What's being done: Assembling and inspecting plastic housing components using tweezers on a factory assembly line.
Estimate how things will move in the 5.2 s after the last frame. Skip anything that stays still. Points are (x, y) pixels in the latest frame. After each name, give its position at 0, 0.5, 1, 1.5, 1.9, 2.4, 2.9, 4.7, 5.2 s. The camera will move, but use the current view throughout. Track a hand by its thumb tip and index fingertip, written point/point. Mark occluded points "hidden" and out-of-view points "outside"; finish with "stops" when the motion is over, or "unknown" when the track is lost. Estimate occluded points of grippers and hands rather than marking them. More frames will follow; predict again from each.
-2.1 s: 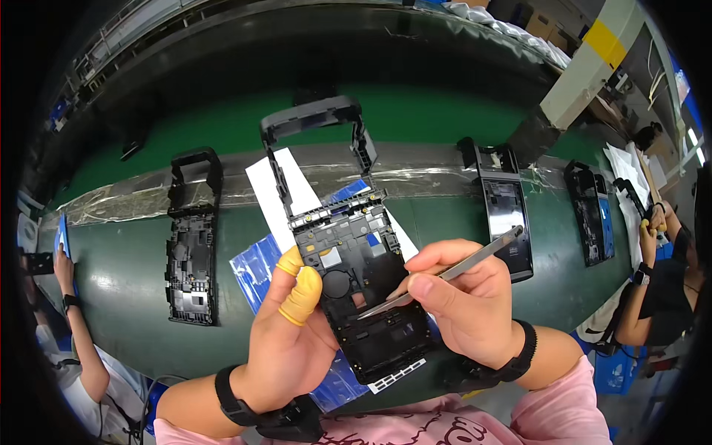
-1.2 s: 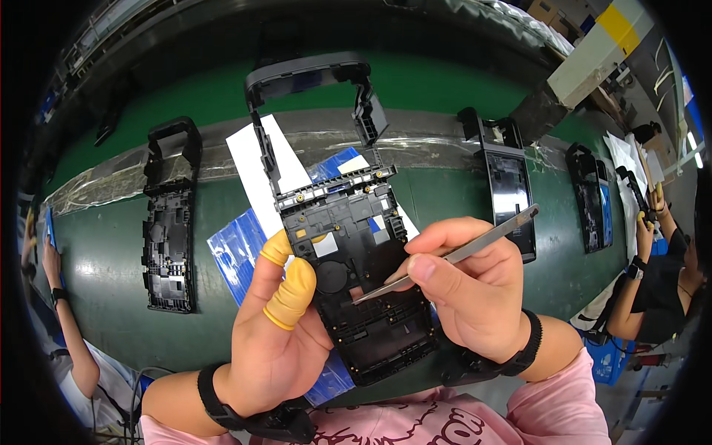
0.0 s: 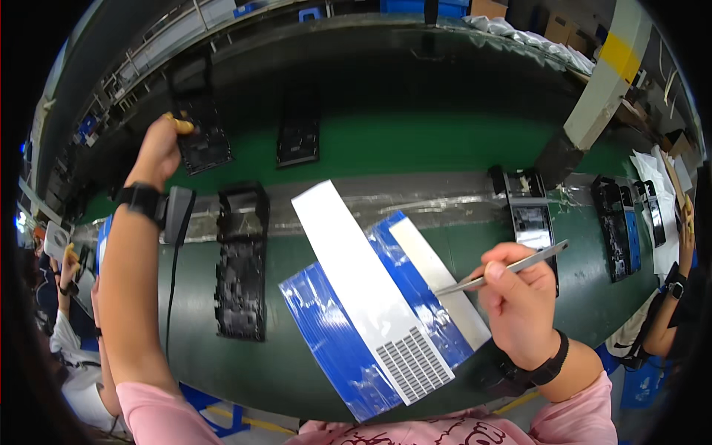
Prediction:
black plastic housing frame: (200, 128) hidden hidden hidden (212, 201) stops
black plastic housing frame: (298, 128) (298, 128) (246, 148) (277, 240) (374, 274) (377, 277) (377, 279) (385, 295) (384, 299)
metal tweezers: (503, 270) (469, 284) (446, 297) (445, 301) (457, 306) (454, 306) (451, 305) (457, 305) (452, 316)
left hand: (182, 118)/(187, 112) (276, 133)/(266, 146) (216, 116)/(243, 113) (219, 261)/(250, 230) (351, 290)/(367, 270) (361, 304)/(367, 275) (367, 313)/(365, 276) (352, 302)/(364, 273) (364, 310)/(360, 275)
right hand: (494, 268)/(488, 255) (450, 290)/(440, 275) (416, 314)/(414, 308) (421, 312)/(417, 303) (445, 316)/(439, 289) unknown

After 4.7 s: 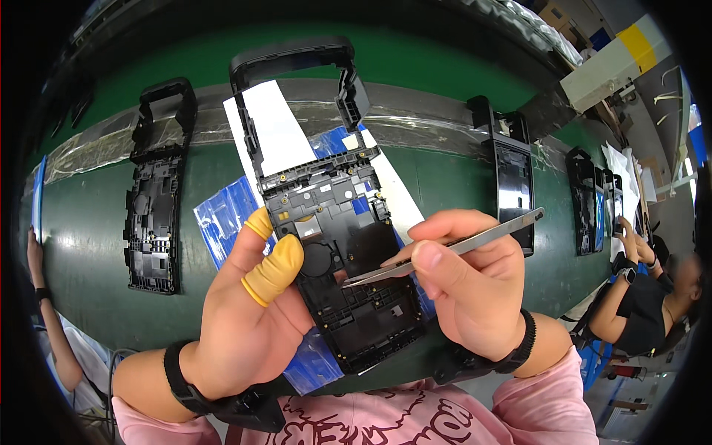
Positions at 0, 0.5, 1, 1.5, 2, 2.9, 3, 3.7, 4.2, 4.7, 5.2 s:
black plastic housing frame: (334, 230) (327, 236) (333, 241) (297, 209) (299, 206) (345, 228) (343, 225) (344, 232) (343, 234) stops
metal tweezers: (445, 251) (441, 267) (426, 290) (416, 262) (406, 265) (445, 250) (443, 251) (439, 250) stops
left hand: (287, 239)/(306, 195) (305, 253)/(301, 198) (335, 283)/(312, 204) (315, 259)/(271, 193) (311, 263)/(271, 197) (313, 254)/(320, 193) (312, 254)/(318, 192) (302, 261)/(320, 197) (308, 264)/(316, 198) (311, 266)/(315, 197) (337, 299)/(309, 214)
right hand: (426, 258)/(418, 228) (432, 274)/(418, 241) (418, 309)/(397, 288) (419, 256)/(399, 238) (406, 262)/(387, 249) (427, 252)/(420, 230) (427, 252)/(419, 230) (425, 251)/(415, 229) (421, 252)/(411, 230) unknown

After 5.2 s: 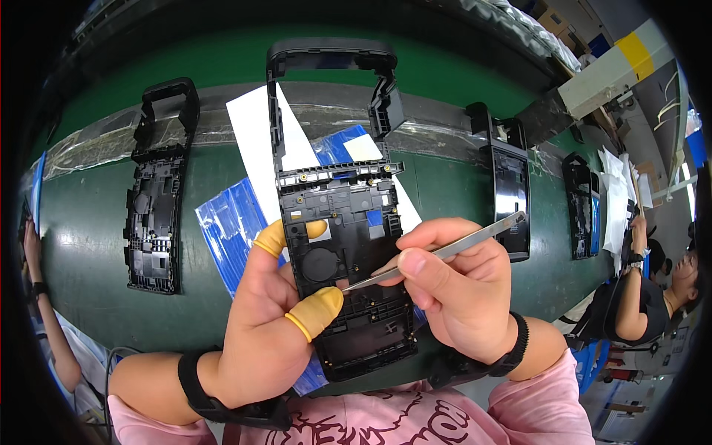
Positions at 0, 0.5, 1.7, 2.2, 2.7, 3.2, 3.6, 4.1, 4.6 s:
black plastic housing frame: (343, 239) (321, 30) (184, 31) stops
black plastic housing frame: (157, 197) (157, 197) (154, 95) (332, 203) (338, 207) (338, 208) (191, 109) (197, 141) (322, 212)
metal tweezers: (436, 255) (457, 213) (445, 224) (467, 256) (452, 253) (455, 253) (434, 232) (431, 235) (466, 238)
left hand: (340, 300)/(313, 216) (286, 12)/(292, 15) (83, 118)/(112, 89) (307, 232)/(315, 183) (314, 245)/(327, 191) (353, 296)/(317, 197) (154, 176)/(163, 104) (119, 150)/(162, 113) (269, 191)/(298, 168)
right hand: (411, 258)/(405, 239) (459, 201)/(438, 190) (419, 230)/(417, 219) (441, 268)/(445, 233) (425, 265)/(428, 231) (424, 265)/(425, 232) (407, 241)/(406, 231) (400, 247)/(397, 232) (454, 240)/(449, 206)

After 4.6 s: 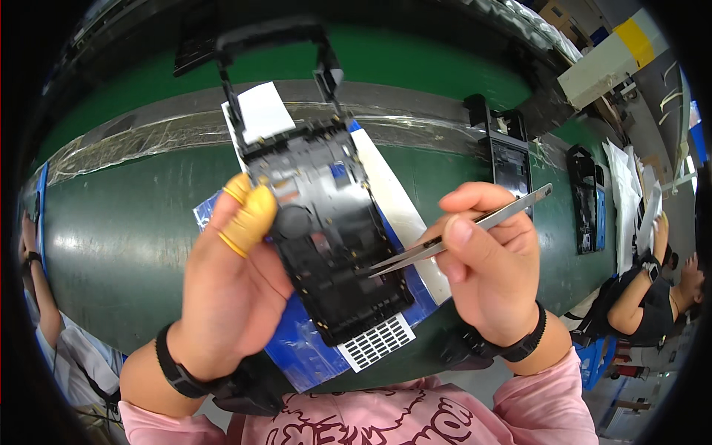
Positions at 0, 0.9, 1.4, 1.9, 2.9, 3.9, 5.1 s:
black plastic housing frame: (319, 208) (352, 238) (351, 239) (290, 141) (76, 91) stops
black plastic housing frame: hidden hidden hidden hidden hidden (301, 154) (179, 146)
metal tweezers: (462, 231) (448, 244) (448, 244) (490, 222) (644, 275) (585, 296) (393, 241)
left hand: (259, 186)/(289, 164) (299, 227)/(327, 196) (291, 227)/(321, 197) (282, 151)/(282, 94) (471, 58)/(457, 52) (261, 114)/(266, 97) (122, 149)/(145, 120)
right hand: (449, 233)/(444, 198) (419, 249)/(419, 220) (418, 246)/(418, 220) (454, 238)/(445, 214) (647, 269)/(647, 259) (579, 288)/(575, 274) (369, 256)/(363, 238)

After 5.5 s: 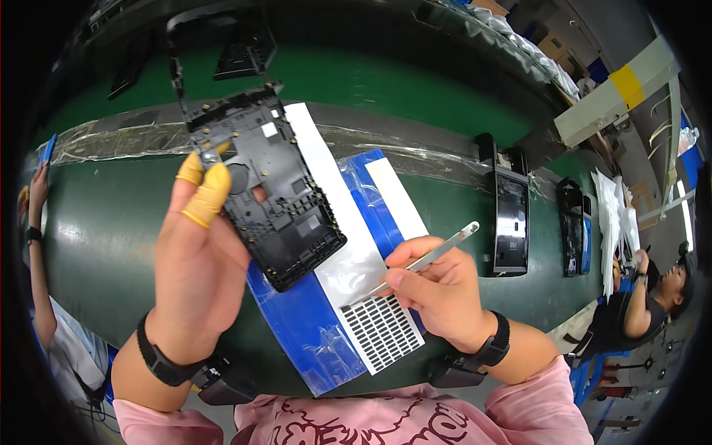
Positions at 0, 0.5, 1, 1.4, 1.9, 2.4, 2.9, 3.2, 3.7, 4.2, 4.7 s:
black plastic housing frame: (258, 167) (334, 227) (328, 229) (326, 221) (236, 151) (248, 167) (258, 172) (287, 202) (270, 185) (319, 223) (337, 235)
metal tweezers: (414, 267) (432, 253) (432, 253) (432, 253) (420, 265) (410, 269) (419, 265) (453, 250) (429, 257) (432, 242) (419, 239)
left hand: (211, 164)/(234, 133) (291, 217)/(310, 182) (282, 215)/(308, 186) (338, 299)/(302, 186) (252, 206)/(209, 130) (182, 166)/(238, 132) (194, 164)/(250, 132) (232, 180)/(271, 158) (207, 178)/(257, 149) (261, 197)/(294, 176) (283, 213)/(316, 190)
right hand: (394, 276)/(389, 258) (413, 264)/(410, 228) unknown

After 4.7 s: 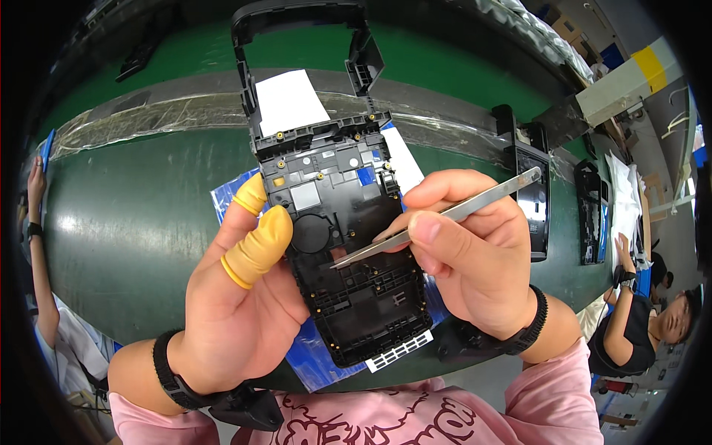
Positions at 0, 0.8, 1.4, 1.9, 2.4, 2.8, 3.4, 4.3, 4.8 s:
black plastic housing frame: (339, 214) (340, 216) (325, 206) (329, 31) stops
glossy black plastic housing frame: (530, 184) (530, 184) (530, 184) (530, 184) (530, 184) (530, 184) (557, 194) (543, 216) (499, 189)
metal tweezers: (438, 220) (440, 223) (537, 185) (616, 201) (620, 205) (628, 221) (528, 357) (485, 353) (461, 338)
left hand: (267, 189)/(312, 160) (266, 193)/(314, 162) (306, 248)/(292, 156) (308, 9)/outside (508, 214)/(523, 196) (518, 188)/(503, 186) (494, 191)/(483, 182) (467, 195)/(463, 176) (435, 183)/(436, 166)
right hand: (423, 229)/(413, 193) (423, 226)/(412, 200) (559, 168)/(538, 145) (626, 205)/(624, 193) (627, 200)/(622, 194) (629, 212)/(626, 201) (511, 351)/(524, 341) (498, 381)/(499, 368) (461, 369)/(471, 352)

